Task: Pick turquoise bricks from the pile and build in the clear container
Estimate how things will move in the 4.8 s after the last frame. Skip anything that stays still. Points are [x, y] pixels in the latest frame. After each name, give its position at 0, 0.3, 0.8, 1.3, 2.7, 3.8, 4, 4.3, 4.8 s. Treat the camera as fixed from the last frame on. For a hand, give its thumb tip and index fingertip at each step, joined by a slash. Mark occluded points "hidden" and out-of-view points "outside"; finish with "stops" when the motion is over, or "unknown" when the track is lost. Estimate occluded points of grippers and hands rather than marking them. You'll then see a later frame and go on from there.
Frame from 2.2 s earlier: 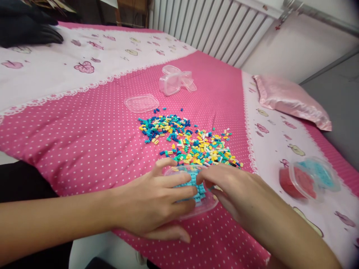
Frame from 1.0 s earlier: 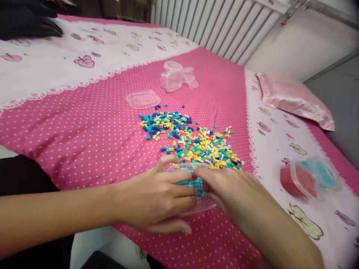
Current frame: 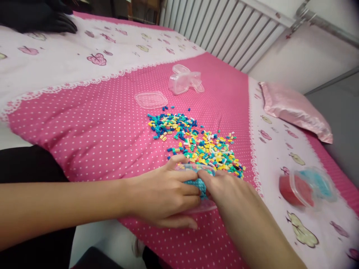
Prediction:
left hand: [200, 226]/[197, 205] [199, 230]/[195, 209] [198, 230]/[195, 209] [196, 228]/[192, 209] [196, 225]/[193, 209] [163, 121]/[163, 120] [163, 118]/[164, 117] [176, 134]/[178, 126] [179, 139]/[182, 131]
right hand: [220, 191]/[200, 179] [214, 188]/[198, 175] [219, 188]/[199, 176] [224, 190]/[202, 175] [229, 176]/[233, 163] [213, 146]/[215, 138] [213, 146]/[215, 138] [215, 146]/[216, 140] [212, 137]/[215, 130]

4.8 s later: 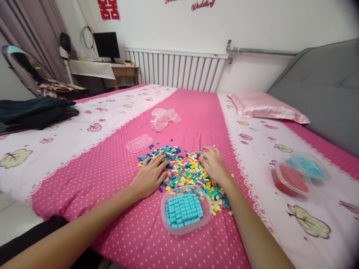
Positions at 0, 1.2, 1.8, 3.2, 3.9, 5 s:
small turquoise brick: hidden [180, 185] [185, 192] [201, 212] [198, 216] [201, 217]
left hand: [168, 171]/[171, 163] [172, 180]/[176, 179] [178, 196]/[176, 196] [181, 248]/[187, 229] [183, 234]/[186, 230] [181, 233]/[185, 230]
right hand: [197, 159]/[198, 152] [183, 185]/[182, 185] [186, 194]/[183, 195] [206, 212]/[201, 216] [204, 212]/[198, 220] [207, 216]/[200, 225]

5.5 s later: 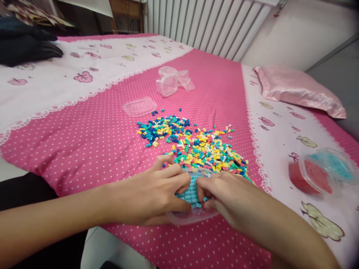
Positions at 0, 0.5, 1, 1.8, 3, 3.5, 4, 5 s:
right hand: [217, 203]/[207, 207] [212, 201]/[205, 206] [215, 201]/[206, 206] [210, 204]/[205, 210] [215, 196]/[211, 203] [201, 205]/[197, 188] [202, 191]/[200, 204] [198, 196]/[202, 202]

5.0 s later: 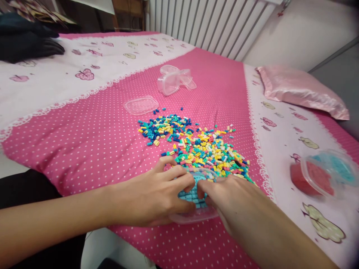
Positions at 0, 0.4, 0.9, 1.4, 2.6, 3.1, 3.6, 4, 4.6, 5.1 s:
clear container of stacked turquoise bricks: [195, 194] [195, 194] [195, 194] [195, 194] hidden hidden [189, 191] [189, 191] [189, 191] [189, 188]
left hand: [182, 210]/[192, 210] [183, 209]/[191, 210] [184, 208]/[193, 209] [183, 209]/[192, 210] [169, 203]/[177, 202] unknown
right hand: [199, 195]/[203, 202] [197, 207]/[193, 186] [220, 200]/[207, 204] [219, 202]/[207, 207] unknown

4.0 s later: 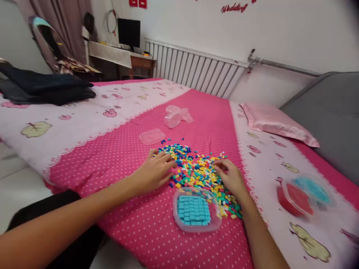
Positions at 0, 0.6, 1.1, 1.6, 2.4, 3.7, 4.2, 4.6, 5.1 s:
clear container of stacked turquoise bricks: [196, 210] [196, 210] [195, 208] [198, 212] [199, 213] [200, 213] [199, 217] stops
left hand: [175, 173]/[175, 170] [180, 178]/[180, 179] [187, 185]/[184, 187] [193, 191]/[197, 190] [193, 189]/[197, 189] [193, 177]/[196, 180] [206, 195]/[203, 193] [199, 197]/[211, 197] [198, 200]/[211, 198]
right hand: [212, 167]/[213, 161] [222, 166]/[222, 160] unknown

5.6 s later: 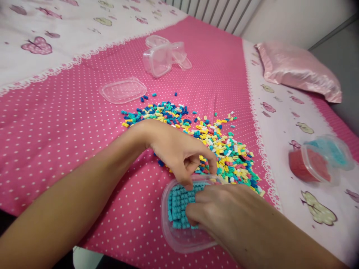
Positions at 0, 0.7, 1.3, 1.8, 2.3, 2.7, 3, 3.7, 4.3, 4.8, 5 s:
small turquoise brick: hidden hidden hidden hidden hidden hidden hidden [213, 139] [220, 208] [206, 225] [206, 225]
left hand: [199, 201]/[216, 183] [207, 144]/[210, 142] [191, 135]/[196, 133] [190, 134]/[194, 134] [190, 134]/[193, 134] [190, 133]/[194, 134] [190, 133]/[194, 134] [191, 133]/[193, 134] [194, 131]/[193, 134] stops
right hand: [204, 217]/[199, 231] [233, 176]/[225, 184] [209, 136]/[203, 130] [216, 137]/[213, 137] [216, 142]/[208, 138] [212, 142]/[207, 137] [214, 139]/[210, 140] [216, 139]/[212, 139] [227, 198]/[218, 210] [215, 221]/[209, 231] [218, 214]/[210, 228]

